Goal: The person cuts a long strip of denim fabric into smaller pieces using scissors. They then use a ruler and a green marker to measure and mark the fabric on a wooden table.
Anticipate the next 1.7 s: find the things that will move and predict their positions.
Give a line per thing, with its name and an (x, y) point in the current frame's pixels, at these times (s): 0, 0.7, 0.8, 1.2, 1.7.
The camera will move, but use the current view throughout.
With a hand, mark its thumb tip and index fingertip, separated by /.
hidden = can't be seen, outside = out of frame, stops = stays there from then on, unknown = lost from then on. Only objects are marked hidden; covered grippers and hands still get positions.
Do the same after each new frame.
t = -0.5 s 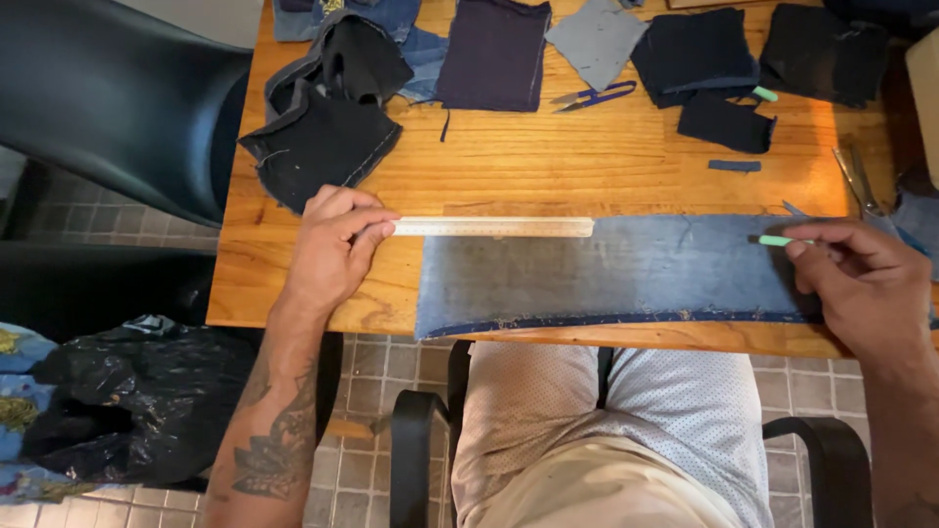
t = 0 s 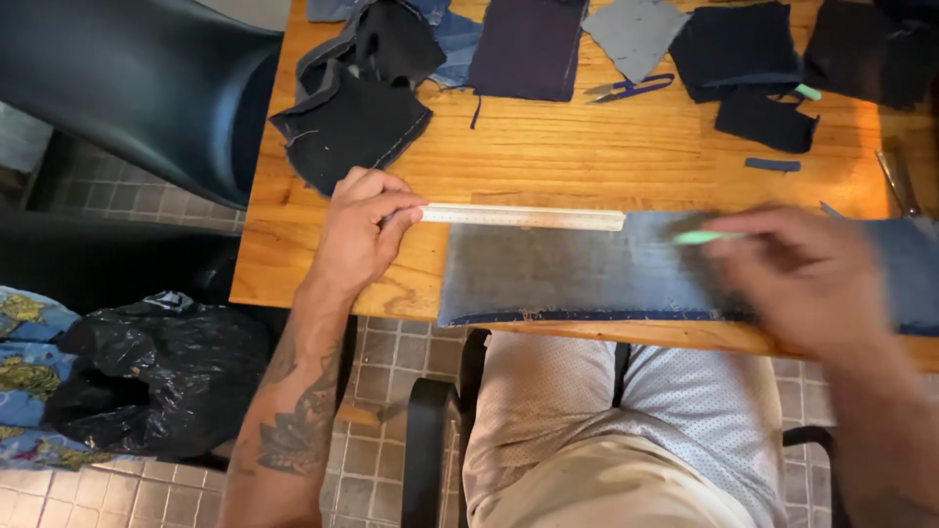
green marker: (704, 236) (510, 227) (510, 227) (510, 235) (523, 219)
left hand: (421, 209)/(427, 202) (439, 220)/(434, 205) (464, 223)/(456, 201) (490, 222)/(479, 209) (486, 219)/(481, 209)
right hand: (719, 245)/(715, 228) (520, 235)/(513, 225) (520, 235)/(513, 224) (518, 237)/(513, 227) (542, 226)/(535, 213)

